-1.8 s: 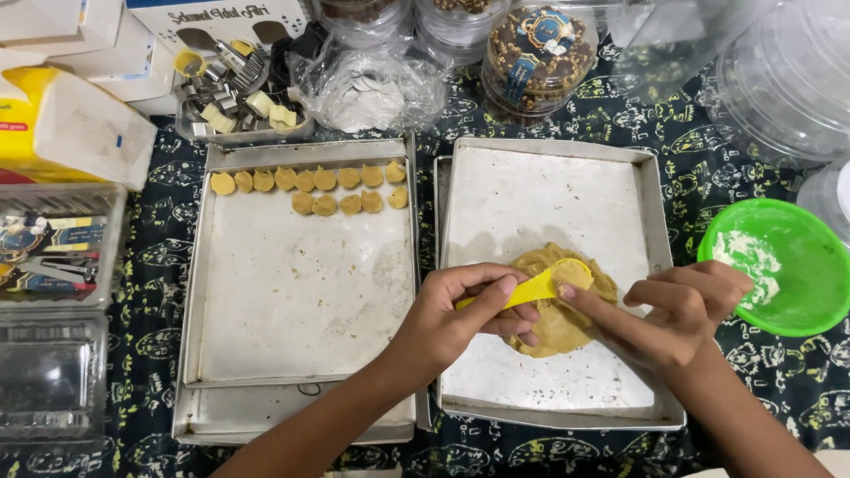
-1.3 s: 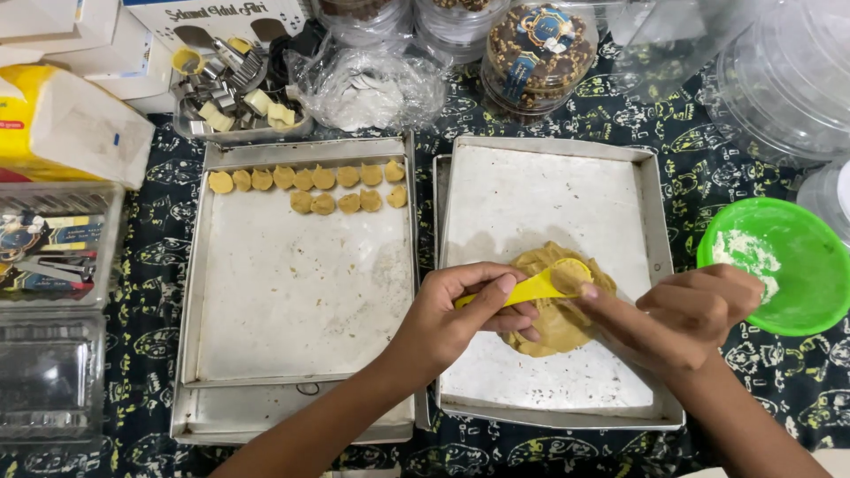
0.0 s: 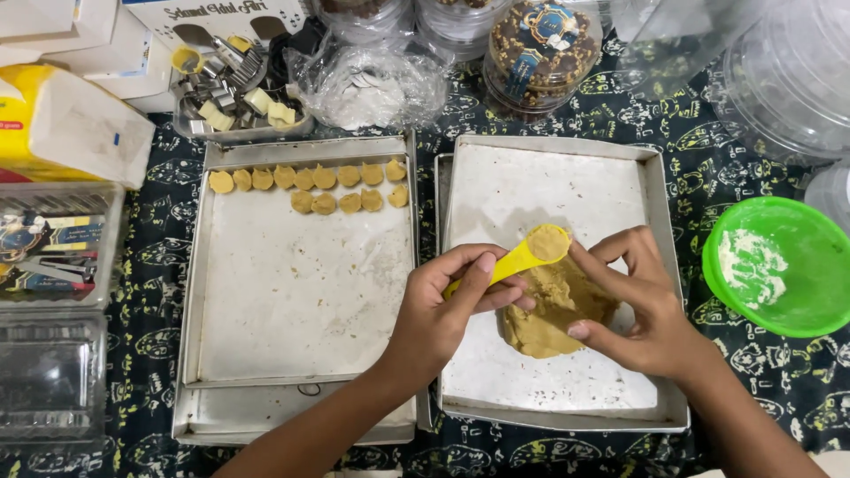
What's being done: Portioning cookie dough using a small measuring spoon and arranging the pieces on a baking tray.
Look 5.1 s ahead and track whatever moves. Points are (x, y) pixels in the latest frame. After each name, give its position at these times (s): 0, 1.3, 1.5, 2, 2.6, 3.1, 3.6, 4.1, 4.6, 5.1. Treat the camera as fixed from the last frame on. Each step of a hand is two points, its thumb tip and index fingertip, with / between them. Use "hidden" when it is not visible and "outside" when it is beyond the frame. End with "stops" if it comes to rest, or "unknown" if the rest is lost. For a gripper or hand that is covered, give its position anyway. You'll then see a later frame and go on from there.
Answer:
yellow measuring spoon: (514, 262) (512, 258) (511, 257) (514, 264) (524, 276) stops
small round dough piece: (549, 243) (543, 240) (542, 239) (543, 247) (561, 256) (560, 266) stops
left hand: (492, 263)/(516, 259) (495, 258)/(516, 257) (494, 256)/(516, 257) (498, 266)/(519, 263) (510, 274)/(530, 272) (514, 280)/(532, 276) (509, 276)/(527, 277) (510, 279)/(530, 273) (508, 277)/(529, 275) (512, 284)/(530, 274)
right hand: (572, 327)/(574, 249) (561, 286)/(570, 234) (559, 287)/(569, 232) (556, 287)/(558, 249) (553, 276)/(557, 261) (561, 281)/(577, 253) (564, 281)/(580, 247) (564, 280)/(572, 254) (564, 277)/(567, 253) (553, 290)/(557, 257)

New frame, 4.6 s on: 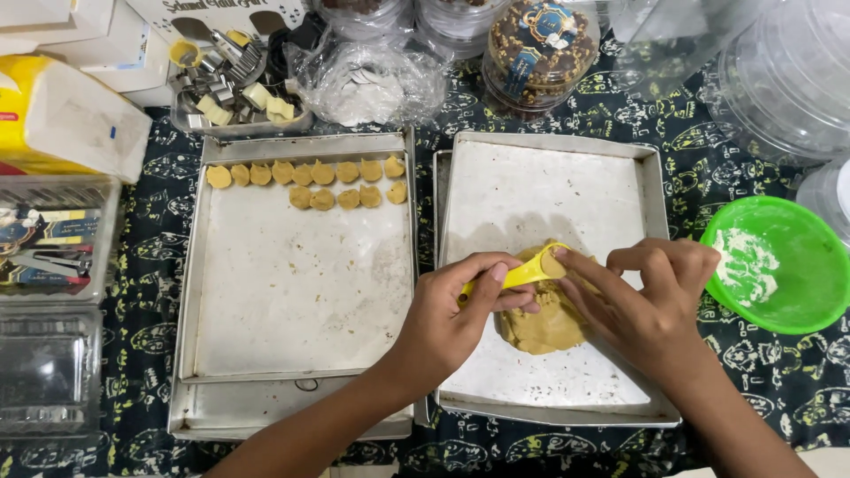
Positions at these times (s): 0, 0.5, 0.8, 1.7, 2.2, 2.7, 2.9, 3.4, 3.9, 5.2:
yellow measuring spoon: (521, 274) (524, 275) (524, 276) (536, 283) (532, 292) (524, 299) (527, 299) (528, 298) (515, 272) (523, 273)
small round dough piece: (554, 262) (557, 267) (561, 275) (467, 217) (273, 185) (265, 191) (269, 195) (278, 195) stops
left hand: (506, 273)/(526, 271) (509, 280)/(527, 271) (508, 277)/(527, 273) (519, 283)/(538, 278) (518, 284)/(540, 289) (517, 291)/(528, 306) (518, 292)/(530, 303) (519, 292)/(523, 308) (497, 266)/(514, 265) (513, 278)/(519, 286)
right hand: (561, 274)/(564, 251) (550, 287)/(554, 254) (559, 300)/(550, 268) (490, 217)/(463, 208) (283, 186)/(278, 186) (279, 192)/(276, 191) (281, 193)/(280, 193) (289, 168)/(284, 178) (321, 133)/(331, 137) (609, 312)/(579, 245)

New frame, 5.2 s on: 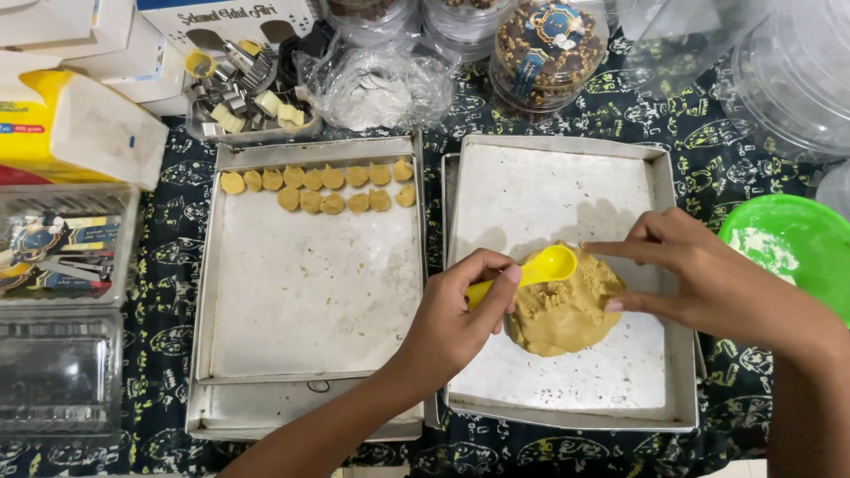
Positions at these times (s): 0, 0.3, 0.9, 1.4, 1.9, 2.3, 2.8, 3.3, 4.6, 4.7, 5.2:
small dough piece: hidden hidden hidden (616, 292) (636, 295) (568, 268) (562, 273) (557, 272) (568, 277) stops
right hand: (618, 312)/(587, 245) (605, 313)/(579, 245) (593, 307)/(587, 268) (604, 312)/(607, 285) (625, 319)/(621, 296) (594, 279)/(568, 259) (568, 291)/(575, 269) (577, 292)/(556, 266) (587, 278)/(588, 267) (582, 285)/(582, 269) (591, 274)/(584, 258)

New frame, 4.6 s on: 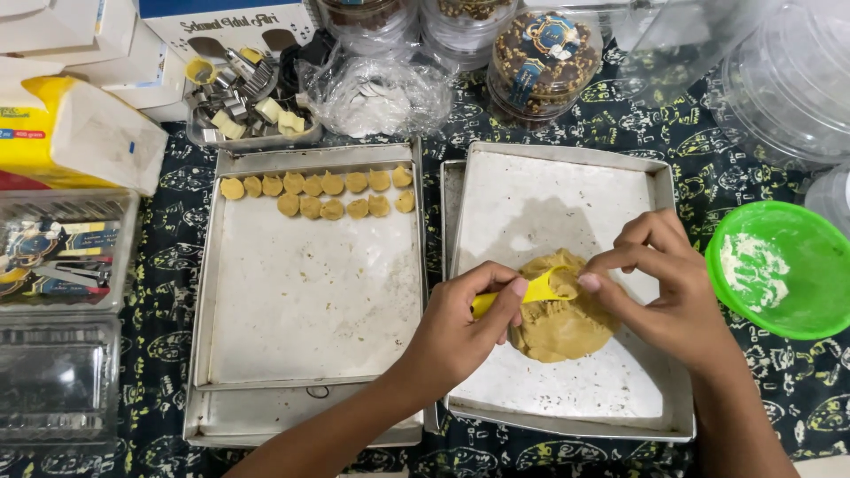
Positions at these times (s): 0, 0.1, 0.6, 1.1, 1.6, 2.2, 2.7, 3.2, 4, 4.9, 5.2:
right hand: (582, 282)/(583, 271) (578, 289)/(577, 274) (586, 278)/(580, 262) (593, 282)/(581, 265) (595, 285)/(584, 260) (610, 290)/(593, 257) (567, 299)/(569, 264) (564, 308)/(580, 266) (746, 257)/(749, 229) (736, 255)/(745, 246) (714, 232)/(724, 215)

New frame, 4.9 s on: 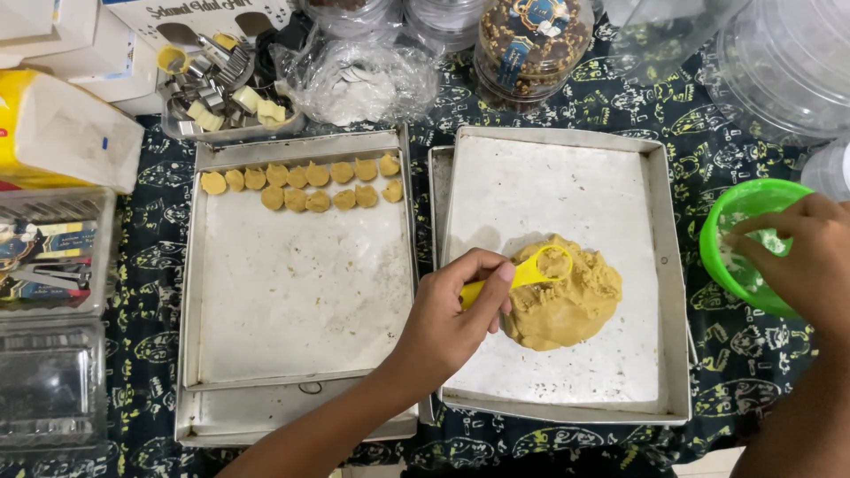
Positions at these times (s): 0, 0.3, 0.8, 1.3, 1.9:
right hand: (732, 235)/(742, 225) (710, 213)/(722, 194) (572, 275)/(556, 250) stops

